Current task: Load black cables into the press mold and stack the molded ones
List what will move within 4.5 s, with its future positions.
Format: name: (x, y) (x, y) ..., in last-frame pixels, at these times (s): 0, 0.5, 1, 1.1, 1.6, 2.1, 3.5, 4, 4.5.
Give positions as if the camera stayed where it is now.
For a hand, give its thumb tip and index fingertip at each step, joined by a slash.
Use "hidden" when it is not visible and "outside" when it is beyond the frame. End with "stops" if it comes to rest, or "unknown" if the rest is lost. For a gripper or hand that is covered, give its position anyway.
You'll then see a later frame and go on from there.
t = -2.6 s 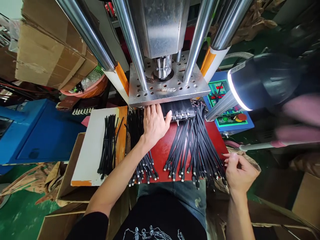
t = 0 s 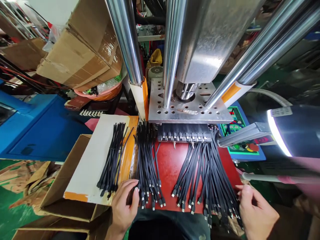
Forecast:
bunch of black flat cables: (179, 131) (179, 131) (179, 131) (179, 131) (179, 131) (175, 124) (205, 189) (193, 214) (186, 222)
left hand: (134, 188)/(139, 184) (135, 186)/(139, 181) (135, 185)/(138, 181) (135, 185)/(138, 181) (134, 187)/(138, 183) (135, 190)/(138, 186) (156, 206)/(159, 165) outside outside

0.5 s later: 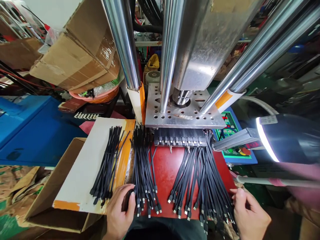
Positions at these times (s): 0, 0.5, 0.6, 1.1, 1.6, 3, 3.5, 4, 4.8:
bunch of black flat cables: (175, 135) (175, 135) (175, 135) (175, 135) (171, 129) (202, 198) (189, 223) (183, 230) (103, 170)
left hand: (130, 193)/(134, 187) (130, 192)/(134, 187) (130, 191)/(134, 187) (129, 193)/(133, 190) (131, 197)/(134, 192) (151, 214)/(155, 170) outside outside (85, 215)/(95, 195)
right hand: (237, 189)/(231, 191) (237, 190)/(231, 190) (237, 189)/(231, 191) (196, 147)/(193, 139) (181, 111)/(175, 105) (265, 216)/(240, 201) (227, 225)/(209, 214) unknown

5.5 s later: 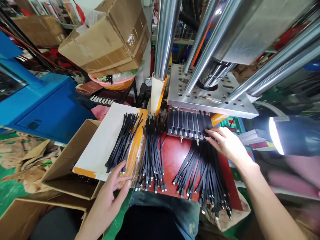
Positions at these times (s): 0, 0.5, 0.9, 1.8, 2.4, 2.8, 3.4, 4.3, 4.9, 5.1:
small bunch of black flat cables: (206, 123) (206, 122) (206, 123) (157, 179) (126, 145) (124, 143) hidden hidden hidden hidden
pair of black flat cables: hidden hidden hidden hidden hidden hidden (169, 170) (193, 192) (189, 178) (192, 179)
left hand: (128, 179)/(125, 162) (155, 202)/(162, 184) (159, 203)/(168, 191) (166, 180)/(179, 189) (115, 183)/(122, 181) (114, 179)/(111, 166) (168, 178)/(168, 185) (201, 199)/(200, 213) (196, 169)/(196, 174) (199, 175)/(200, 178)
right hand: (206, 137)/(203, 131) (206, 136)/(200, 131) (207, 132)/(204, 130) (197, 222)/(183, 208) (117, 133)/(124, 140) (158, 169)/(159, 167) (176, 201)/(179, 207) (191, 239)/(186, 225) (186, 187)/(181, 191) (191, 183)/(185, 180)

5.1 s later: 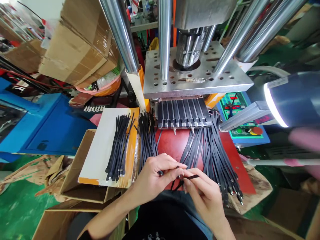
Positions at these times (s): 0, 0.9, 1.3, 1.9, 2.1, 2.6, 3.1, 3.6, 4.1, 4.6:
pair of black flat cables: (180, 176) (162, 121) (160, 110) (159, 111) (157, 112) (161, 112) stops
pair of black flat cables: hidden hidden hidden hidden hidden hidden hidden (198, 165) (185, 186) (191, 171)
left hand: (186, 171)/(190, 174) (164, 104)/(165, 107) (160, 133)/(166, 125) (168, 135)/(170, 123) (169, 137)/(170, 123) (166, 109)/(164, 105) (154, 123)/(153, 123) (153, 153)/(148, 160) (192, 191)/(187, 205) (199, 173)/(197, 173)
right hand: (184, 179)/(176, 177) (165, 140)/(178, 148) (161, 111)/(167, 117) (163, 110)/(166, 111) (174, 117)/(167, 116) (173, 106)/(168, 101) (191, 163)/(199, 160) (199, 165)/(201, 171) (183, 214)/(184, 210) (187, 181)/(185, 196)

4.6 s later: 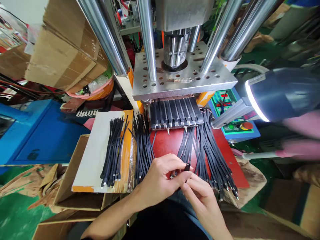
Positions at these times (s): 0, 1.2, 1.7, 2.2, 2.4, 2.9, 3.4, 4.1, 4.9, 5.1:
pair of black flat cables: (184, 171) (170, 125) (165, 113) stops
pair of black flat cables: hidden hidden hidden hidden hidden hidden hidden (190, 158) (184, 178) (189, 179)
left hand: (191, 172)/(190, 172) (160, 111)/(158, 114) (163, 129)/(167, 123) (171, 136)/(172, 122) (175, 138)/(172, 122) (168, 112)/(166, 103) (161, 112)/(164, 110) (158, 157)/(150, 167) (189, 165)/(188, 177) (194, 190)/(184, 203)
right hand: (181, 181)/(180, 196) (165, 153)/(175, 164) (164, 110)/(169, 116) (167, 110)/(167, 110) (178, 113)/(169, 112) (172, 102)/(169, 102) (183, 112)/(176, 105) (189, 162)/(190, 162) (186, 186)/(191, 201) (182, 190)/(181, 188)

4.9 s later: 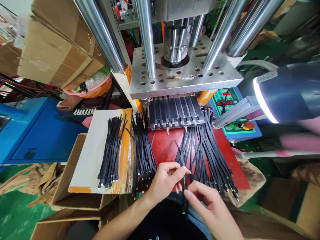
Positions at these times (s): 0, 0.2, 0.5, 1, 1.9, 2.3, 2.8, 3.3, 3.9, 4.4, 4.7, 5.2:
pair of black flat cables: (184, 180) (189, 182) (188, 170) (194, 170) (189, 129) (180, 109) (180, 110) (181, 111) (182, 110) (176, 110) stops
black flat cable: hidden hidden hidden hidden hidden hidden hidden hidden hidden (146, 157) (159, 171) (183, 187)
black flat cable: hidden hidden hidden hidden hidden hidden hidden hidden hidden (195, 154) (192, 157) (191, 184)
left hand: (190, 167)/(188, 179) (195, 194)/(183, 206) (183, 177)/(181, 167) (185, 152)/(189, 157) (178, 105)/(175, 111) (178, 128)/(181, 121) (185, 133)/(185, 119) (186, 121)/(181, 107) (175, 112)/(175, 113) (145, 150)/(140, 160) (167, 172)/(159, 179) (192, 202)/(186, 215)
right hand: (186, 189)/(191, 204) (182, 193)/(181, 191) (175, 177)/(178, 190) (192, 173)/(183, 170) (186, 154)/(199, 165) (177, 109)/(180, 114) (180, 107)/(185, 110) (188, 108)/(180, 104) (192, 114)/(185, 110) (194, 159)/(192, 166) (186, 165)/(191, 175) (185, 206)/(185, 205)

